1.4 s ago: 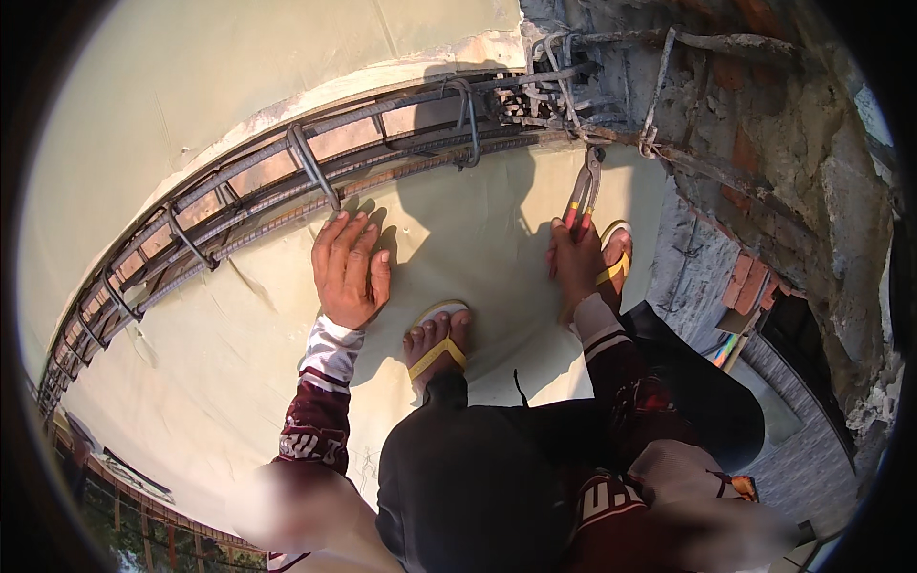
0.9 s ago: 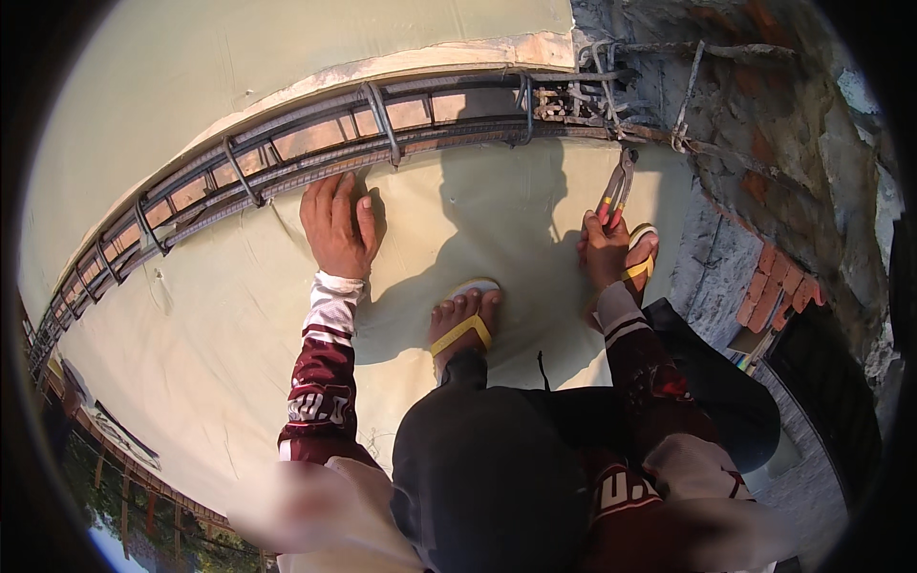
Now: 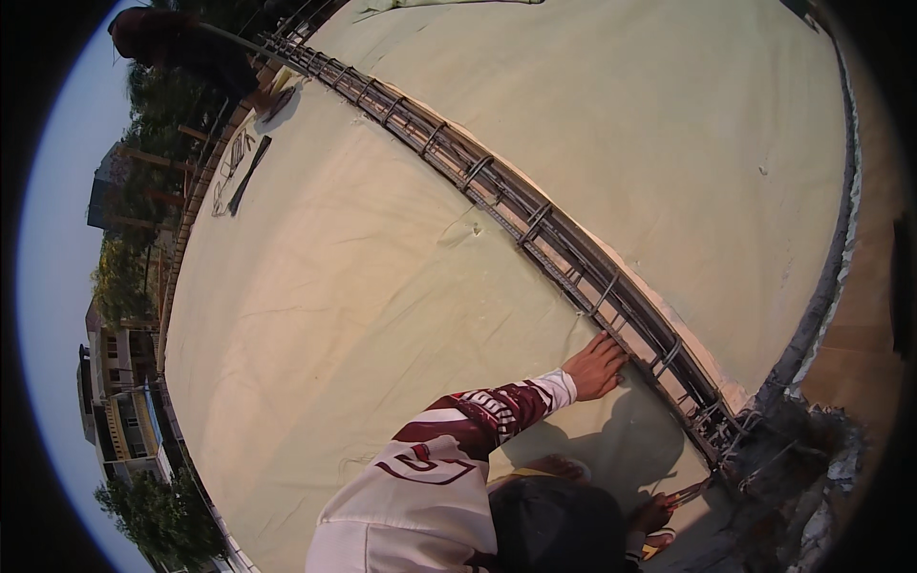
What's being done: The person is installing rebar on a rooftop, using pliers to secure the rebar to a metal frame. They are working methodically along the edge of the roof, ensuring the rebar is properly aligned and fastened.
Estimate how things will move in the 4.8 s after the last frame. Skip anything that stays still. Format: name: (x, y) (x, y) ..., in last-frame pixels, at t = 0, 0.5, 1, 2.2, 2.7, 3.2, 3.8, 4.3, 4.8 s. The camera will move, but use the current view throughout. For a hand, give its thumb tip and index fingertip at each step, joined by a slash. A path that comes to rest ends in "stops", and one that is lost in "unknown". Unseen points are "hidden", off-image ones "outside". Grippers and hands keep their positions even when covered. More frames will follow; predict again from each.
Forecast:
pliers with red and yellow handles: (686, 494) (688, 493) (687, 494) (686, 495) (684, 495) (685, 494) (676, 496) (664, 504) (651, 509)
left hand: (617, 381)/(625, 355) (616, 381)/(624, 356) (618, 380)/(624, 357) (618, 380)/(623, 357) (619, 379)/(623, 357) (619, 378)/(623, 358) (610, 359)/(618, 335) (615, 341)/(619, 315) (610, 341)/(613, 313)
right hand: (664, 494)/(662, 499) (664, 495)/(659, 500) (665, 496)/(658, 503) (663, 496)/(659, 502) (663, 496)/(660, 500) (661, 495)/(661, 498) (652, 497)/(648, 503) (634, 509)/(637, 516) (622, 510)/(625, 517)

